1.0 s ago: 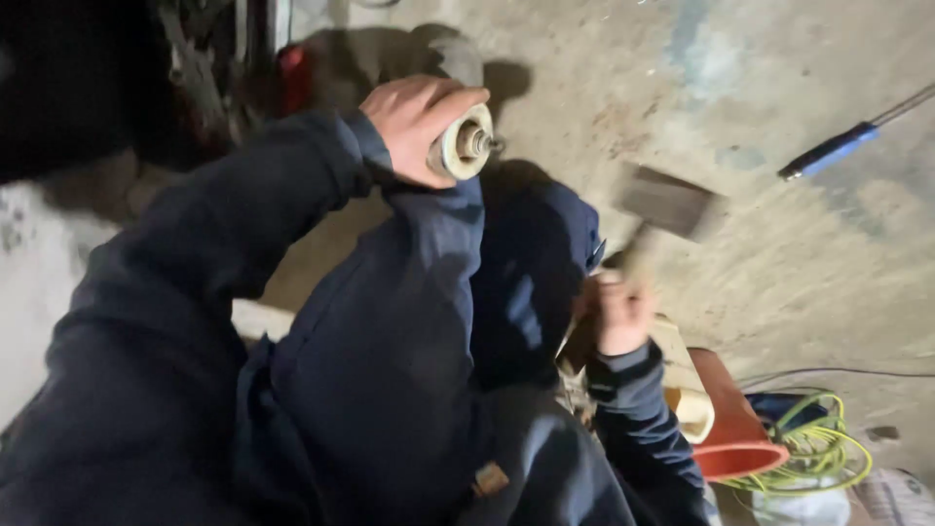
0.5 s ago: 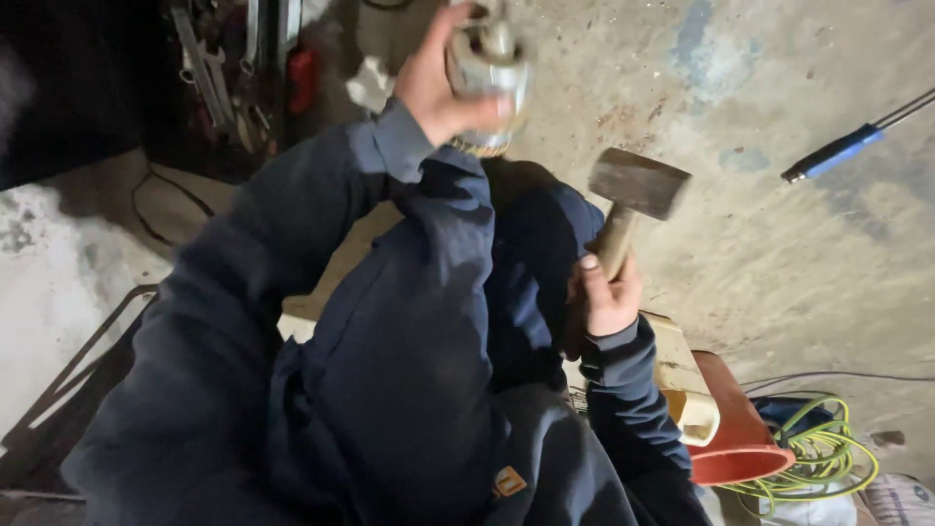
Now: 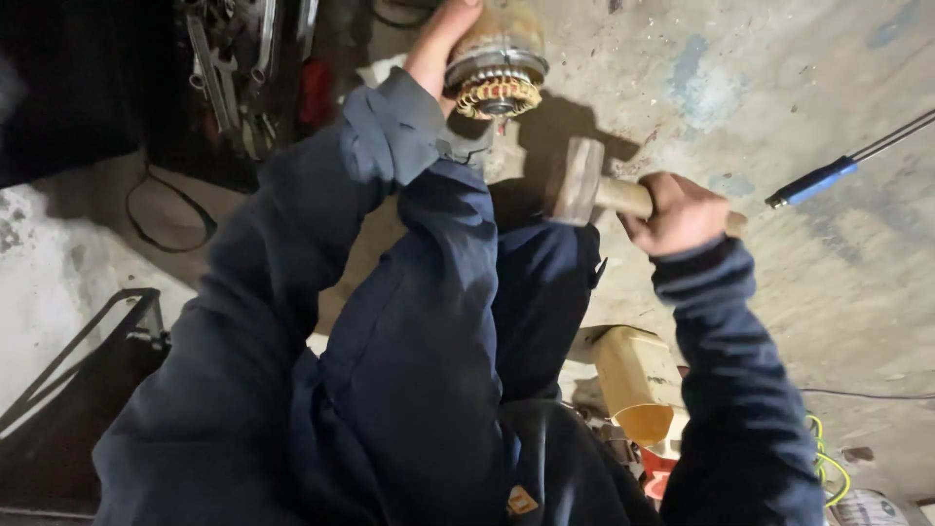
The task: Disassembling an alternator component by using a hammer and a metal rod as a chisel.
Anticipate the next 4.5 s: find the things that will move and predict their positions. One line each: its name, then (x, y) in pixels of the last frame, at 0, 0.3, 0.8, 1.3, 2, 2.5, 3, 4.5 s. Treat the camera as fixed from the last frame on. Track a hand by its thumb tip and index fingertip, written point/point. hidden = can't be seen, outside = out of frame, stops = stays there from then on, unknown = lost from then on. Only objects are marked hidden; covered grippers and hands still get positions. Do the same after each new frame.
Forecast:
cylindrical metal alternator component with copper windings: (497, 61) (511, 42) (533, 49) (552, 46) (543, 54) outside (525, 80) (583, 178)
small sledgehammer with wooden handle: (614, 193) (630, 329) (608, 329) (596, 258) (640, 308) (571, 246) (614, 146) (670, 250)
left hand: (462, 2)/outside outside (503, 0)/outside (513, 20)/outside (502, 37)/outside outside (518, 67)/(506, 33) (531, 219)/(559, 134)
right hand: (632, 203)/(644, 189) (640, 263)/(641, 259) (606, 280)/(620, 264) (586, 271)/(607, 254) (627, 291)/(626, 279) (563, 267)/(568, 248) (596, 187)/(613, 192) (645, 212)/(613, 153)

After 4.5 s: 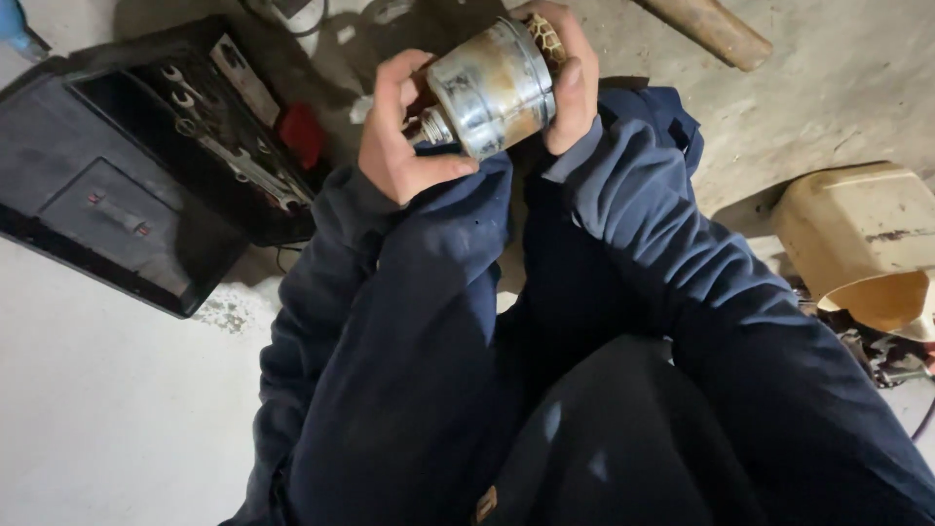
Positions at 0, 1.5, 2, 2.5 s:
cylindrical metal alternator component with copper windings: (489, 88) (512, 90) (518, 106) (523, 119)
left hand: (470, 171)/(428, 62) (508, 152)/(464, 57) (479, 120)/(471, 76) unknown

